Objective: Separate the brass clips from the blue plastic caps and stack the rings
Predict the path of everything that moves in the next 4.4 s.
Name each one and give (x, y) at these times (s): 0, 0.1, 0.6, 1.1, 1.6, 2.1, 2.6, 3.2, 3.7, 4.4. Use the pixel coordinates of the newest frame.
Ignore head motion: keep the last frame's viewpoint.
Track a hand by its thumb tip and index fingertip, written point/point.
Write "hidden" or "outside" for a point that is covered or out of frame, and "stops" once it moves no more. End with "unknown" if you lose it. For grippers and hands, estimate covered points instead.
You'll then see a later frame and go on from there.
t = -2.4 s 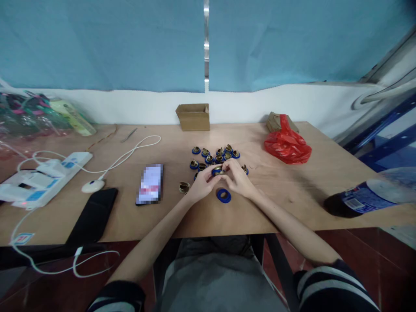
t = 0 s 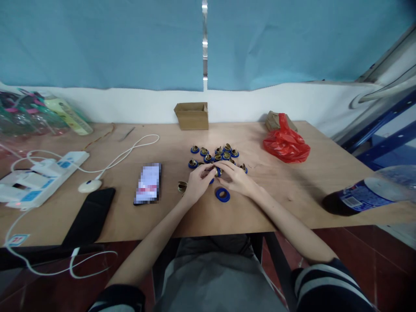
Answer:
blue plastic ring cap: (218, 172) (218, 171) (222, 170) (226, 168) (222, 190) stops
brass clip: (215, 168) (215, 168) (217, 169) (214, 169) (210, 165) (217, 171) (217, 172) (217, 173) (216, 171) (187, 163)
left hand: (215, 169)/(215, 165) (215, 169)/(215, 165) (220, 174)/(218, 165) (215, 166)/(214, 164) (215, 168)/(212, 163) (222, 179)/(218, 163) (220, 176)/(219, 167) (221, 177)/(224, 169) (218, 171)/(221, 165) (191, 166)/(190, 160)
right hand: (219, 177)/(211, 165) (221, 177)/(211, 165) (222, 177)/(214, 165) (221, 174)/(222, 165) (220, 201)/(223, 188) (227, 176)/(226, 177) (228, 179)/(223, 179) (222, 176)/(226, 181) (232, 157)/(234, 169) (253, 164)/(254, 169)

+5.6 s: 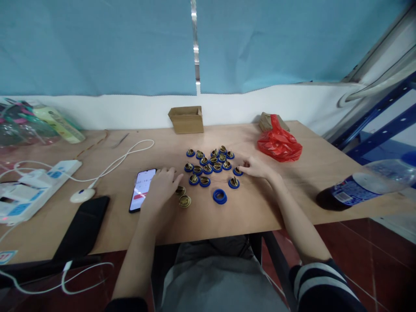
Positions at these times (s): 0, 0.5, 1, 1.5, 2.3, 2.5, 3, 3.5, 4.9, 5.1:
blue plastic ring cap: (238, 172) (219, 174) (215, 166) (214, 166) (214, 168) (214, 169) (210, 168) (215, 170) (220, 192) (220, 194)
brass clip: (238, 168) (221, 169) (215, 170) (215, 169) (215, 172) (214, 172) (212, 164) (217, 164) (223, 162) (219, 163)
left hand: (182, 175)/(179, 177) (220, 167)/(222, 169) (214, 167)/(218, 163) (216, 170)/(217, 163) (221, 176)/(219, 164) (221, 176)/(219, 164) (217, 171)/(215, 162) (215, 169)/(218, 161) (227, 199)/(225, 187) (216, 171)/(216, 165)
right hand: (238, 168)/(245, 169) (223, 170)/(229, 175) (217, 172)/(220, 164) (218, 170)/(219, 165) (218, 170)/(221, 168) (218, 170)/(221, 171) (219, 170)/(219, 172) (219, 165)/(221, 167) (224, 160)/(229, 164) (219, 168)/(226, 167)

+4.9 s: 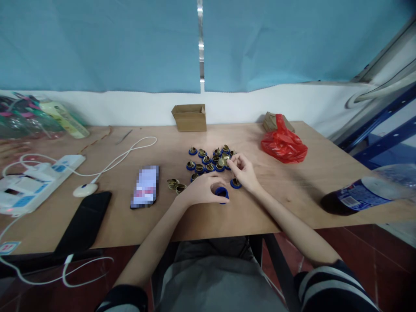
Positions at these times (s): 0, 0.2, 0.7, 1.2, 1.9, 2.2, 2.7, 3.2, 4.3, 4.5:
brass clip: (226, 161) (222, 162) (218, 167) (218, 169) (217, 166) (215, 167) (214, 168) (200, 193) hidden hidden
blue plastic ring cap: (236, 184) (236, 184) (236, 184) (236, 184) (236, 184) (236, 184) (236, 184) (236, 184) (223, 169) (219, 167)
brass clip: (236, 181) (236, 181) (236, 181) (236, 181) (236, 181) (236, 181) (236, 181) (236, 181) (225, 167) (223, 166)
left hand: (228, 199)/(227, 186) (218, 170)/(219, 164) (218, 168)/(219, 163) (221, 171)/(220, 167) (217, 165)/(217, 164) (218, 168)/(216, 164) (218, 171)/(214, 167) (200, 195)/(202, 194) (224, 166)/(227, 168) (223, 164)/(225, 167)
right hand: (227, 159)/(232, 163) (221, 167)/(228, 167) (218, 172)/(223, 173) (220, 174)/(227, 180) (254, 153)/(254, 152) (253, 169)/(254, 169) (250, 167)/(254, 169) (250, 166)/(252, 170) (227, 166)/(233, 172) (219, 175)/(226, 174)

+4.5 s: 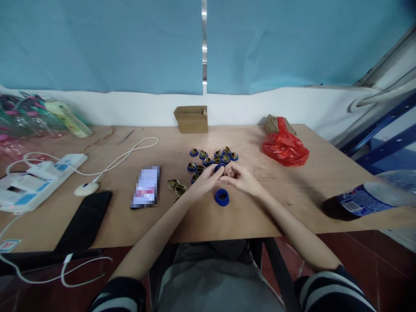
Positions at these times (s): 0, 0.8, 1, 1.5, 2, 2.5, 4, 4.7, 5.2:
blue plastic ring cap: (220, 169) (218, 165) (219, 165) (219, 166) (219, 168) (221, 169) (218, 171) (218, 167) (221, 193)
left hand: (224, 165)/(225, 169) (221, 170)/(222, 164) (222, 171)/(223, 165) (228, 177)/(223, 166) (229, 179)/(223, 169) (228, 179)/(225, 167) (218, 168)/(223, 164) (222, 174)/(220, 163) (228, 204)/(225, 191)
right hand: (220, 176)/(227, 176) (224, 169)/(224, 164) (224, 170)/(223, 164) (226, 170)/(224, 166) (225, 171)/(226, 168) (227, 172)/(228, 172) (221, 168)/(225, 174) (229, 161)/(233, 166) (228, 162)/(232, 166)

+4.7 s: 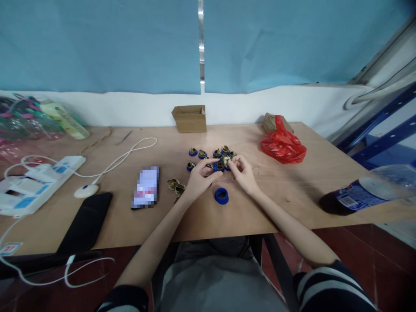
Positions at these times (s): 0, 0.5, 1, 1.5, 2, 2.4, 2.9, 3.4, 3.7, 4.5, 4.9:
blue plastic ring cap: (217, 166) (221, 191) stops
brass clip: (226, 161) (226, 161) (224, 162) (219, 169) (219, 170) (205, 161) (179, 164) (178, 169) (178, 173) stops
blue cap with brass clip: hidden hidden hidden hidden hidden (207, 181) (207, 181) (207, 181) (205, 179) (205, 177) (217, 169)
left hand: (222, 173)/(220, 162) (228, 202)/(225, 190) (228, 202)/(225, 187) (217, 167)/(221, 168) (220, 170)/(221, 167) (211, 162)/(209, 160) (182, 165)/(179, 161) (190, 165)/(190, 163) (209, 181)/(208, 176) (208, 180)/(205, 176) (218, 174)/(218, 169)
right hand: (228, 160)/(232, 165) (227, 161)/(231, 165) (226, 162)/(231, 166) (217, 175)/(225, 173) (219, 173)/(228, 179) (243, 151)/(239, 158) (249, 161)/(246, 163) (251, 164)/(250, 166) (242, 167)/(242, 165) (235, 165)/(234, 166) (218, 172)/(219, 172)

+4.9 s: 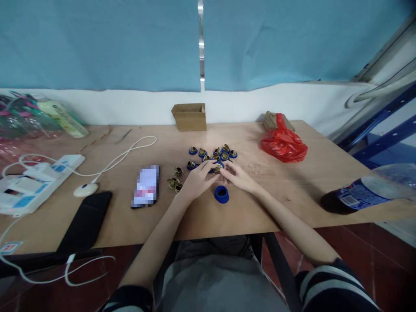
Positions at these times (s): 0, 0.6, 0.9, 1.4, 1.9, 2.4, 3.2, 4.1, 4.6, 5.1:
right hand: (219, 171)/(220, 171) (220, 171)/(225, 162) (223, 170)/(226, 161) (227, 169)/(226, 161) (228, 169)/(226, 164) (223, 169)/(225, 162) (225, 169)/(223, 163) (222, 170)/(223, 163) (221, 170)/(222, 163) (218, 175)/(222, 161)

